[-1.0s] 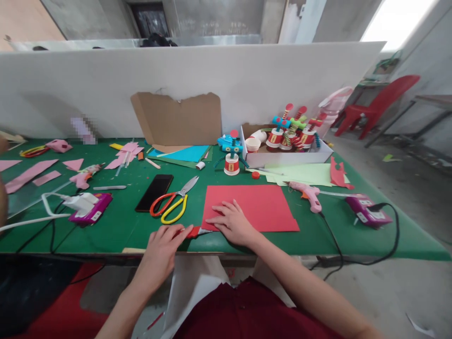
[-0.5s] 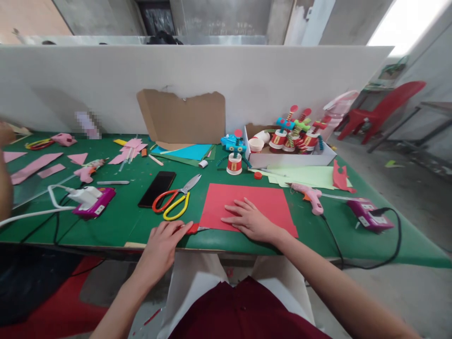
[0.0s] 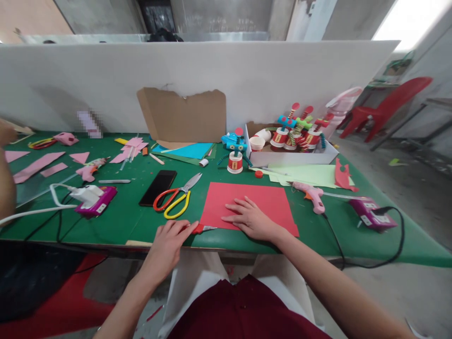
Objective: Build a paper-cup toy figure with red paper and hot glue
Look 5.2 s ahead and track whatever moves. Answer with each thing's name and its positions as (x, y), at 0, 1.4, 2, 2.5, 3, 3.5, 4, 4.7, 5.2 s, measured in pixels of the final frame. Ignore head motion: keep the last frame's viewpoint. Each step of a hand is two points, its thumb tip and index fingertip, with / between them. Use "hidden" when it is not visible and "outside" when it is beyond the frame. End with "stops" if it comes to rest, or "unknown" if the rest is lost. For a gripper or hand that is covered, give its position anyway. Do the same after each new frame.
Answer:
red paper sheet: (249, 207) (247, 206) (247, 207) (245, 207) (246, 208) (239, 208) stops
red utility knife: (197, 229) (206, 232) (211, 231) (214, 233) (220, 233) (209, 233) (210, 233) (213, 235) (219, 235)
left hand: (172, 241)/(197, 223) (184, 242)/(204, 229) (187, 244)/(209, 230) (191, 245)/(214, 231) (196, 244)/(218, 231) (187, 242)/(208, 229) (186, 244)/(207, 231) (188, 244)/(211, 232) (192, 245)/(216, 234)
right hand: (235, 222)/(222, 220) (250, 223)/(236, 219) (250, 223)/(236, 219) (249, 223)/(236, 220) (249, 223)/(236, 220) (238, 225)/(227, 218) (251, 231)/(237, 227) stops

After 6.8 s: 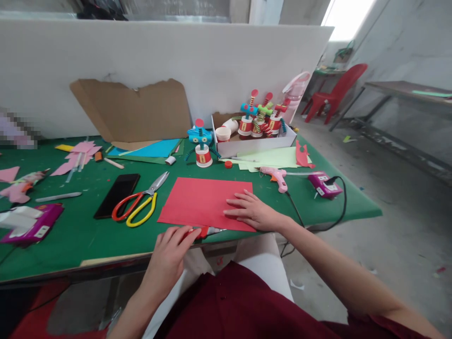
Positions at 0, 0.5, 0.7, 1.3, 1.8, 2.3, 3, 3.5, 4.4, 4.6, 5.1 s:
red utility knife: (203, 233) (208, 232) (208, 233) (214, 234) (219, 234) (223, 235) (212, 241) (145, 215) (183, 235) (202, 234) (227, 236)
left hand: (176, 248)/(200, 230) (180, 248)/(204, 230) (181, 248)/(206, 231) (186, 251)/(210, 232) (190, 252)/(215, 231) (195, 252)/(219, 232) (183, 257)/(207, 237) (128, 237)/(139, 211) (161, 255)/(178, 233) (178, 253)/(196, 233) (201, 255)/(221, 235)

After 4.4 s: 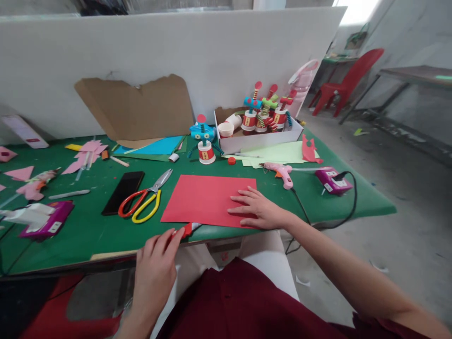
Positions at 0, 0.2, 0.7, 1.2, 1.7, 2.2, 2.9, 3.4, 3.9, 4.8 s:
red utility knife: (186, 232) (204, 231) (228, 233) (234, 243) (141, 186) (161, 168) (165, 160) stops
red and yellow scissors: (148, 195) (148, 195) (148, 195) (148, 195) (148, 195) (148, 195) (148, 195) (148, 195) (156, 190) (167, 168)
left hand: (165, 251)/(181, 229) (182, 250)/(199, 230) (205, 251)/(224, 232) (205, 255)/(228, 239) (132, 196)/(138, 178) (155, 174)/(159, 169) (199, 216)/(201, 202) (190, 212)/(192, 209) (153, 198)/(167, 185) (200, 219)/(206, 212)
right hand: (240, 221)/(229, 211) (242, 216)/(230, 212) (243, 215)/(230, 218) (244, 216)/(230, 218) (237, 211)/(221, 206) (222, 219)/(219, 211) (221, 218)/(217, 209) (224, 199)/(220, 194) (227, 207)/(223, 203) (228, 206)/(222, 201)

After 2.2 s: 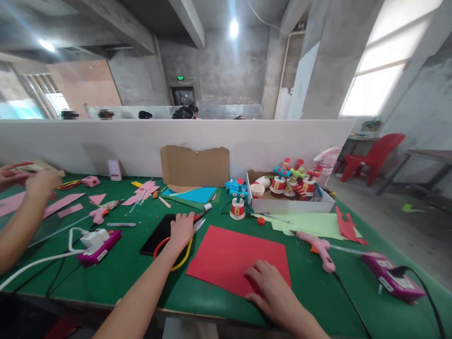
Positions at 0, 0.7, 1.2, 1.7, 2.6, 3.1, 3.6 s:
red paper strip: hidden hidden hidden hidden hidden (246, 280) (243, 237)
red and yellow scissors: (185, 239) (185, 239) (185, 239) (187, 239) (201, 219) stops
left hand: (189, 222)/(193, 217) (223, 282)/(227, 264) (215, 274)/(217, 271) (181, 247)/(195, 235) (225, 287)/(231, 279) (217, 274)/(219, 267) (252, 230)/(249, 223)
right hand: (248, 294)/(245, 281) (248, 293)/(243, 279) (254, 268)/(249, 259) (255, 279)/(250, 271) (257, 277)/(250, 269) (248, 215)/(243, 215) (252, 215)/(248, 214)

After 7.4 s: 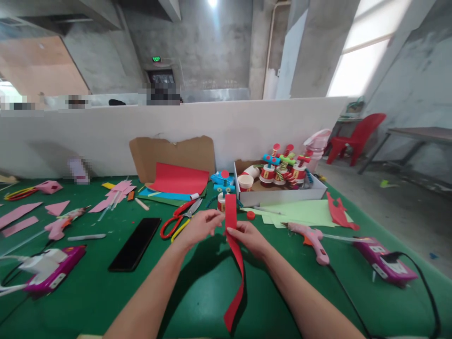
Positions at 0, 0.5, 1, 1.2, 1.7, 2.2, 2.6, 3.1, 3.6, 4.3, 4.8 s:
red paper strip: (239, 264) (219, 285) (215, 296) (220, 294) (231, 290) (235, 288) (237, 285) (231, 282) (235, 280) (233, 284) (233, 284)
small white paper tube: (194, 196) (194, 196) (194, 196) (194, 196) (193, 196) (190, 192) (227, 221) (227, 223) (231, 223) (228, 225) (223, 229)
left hand: (227, 216)/(225, 222) (227, 227)/(222, 234) (233, 239)/(225, 246) (232, 230)/(226, 239) (195, 196)/(193, 195) (194, 196)/(193, 190) (225, 224)/(225, 220) (224, 226)/(226, 224) (212, 213)/(213, 213) (224, 224)/(223, 221) (219, 224)/(220, 224)
right hand: (225, 227)/(223, 234) (224, 245)/(231, 265) (238, 211)/(237, 221) (223, 228)/(230, 230) (223, 231)/(229, 233) (229, 225)/(231, 231) (228, 224)/(226, 226) (231, 224)/(227, 223) (230, 221)/(227, 219) (227, 224)/(230, 221) (227, 227)/(226, 225)

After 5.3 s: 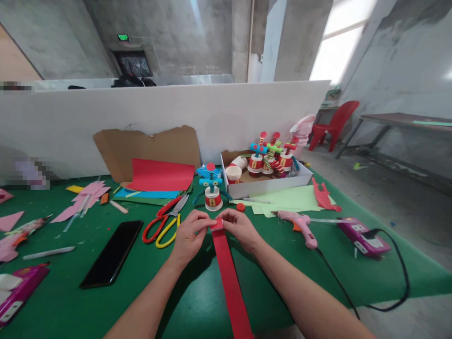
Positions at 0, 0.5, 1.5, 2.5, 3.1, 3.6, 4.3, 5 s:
red paper strip: (229, 279) (227, 280) (200, 271) (221, 283) (211, 283) (225, 285) (222, 283) (226, 282)
small white paper tube: (215, 224) (215, 220) (215, 215) (214, 226) stops
left hand: (207, 222)/(218, 223) (204, 216)/(209, 209) (213, 223)/(212, 219) (216, 222)/(211, 223) (214, 219)/(208, 224) (214, 223)/(213, 219) stops
right hand: (216, 222)/(217, 219) (216, 221)/(217, 216) (217, 218)/(216, 209) (215, 216)/(213, 219) (215, 221)/(213, 216) (215, 224)/(212, 219) (220, 210)/(214, 215) (214, 220)/(213, 215)

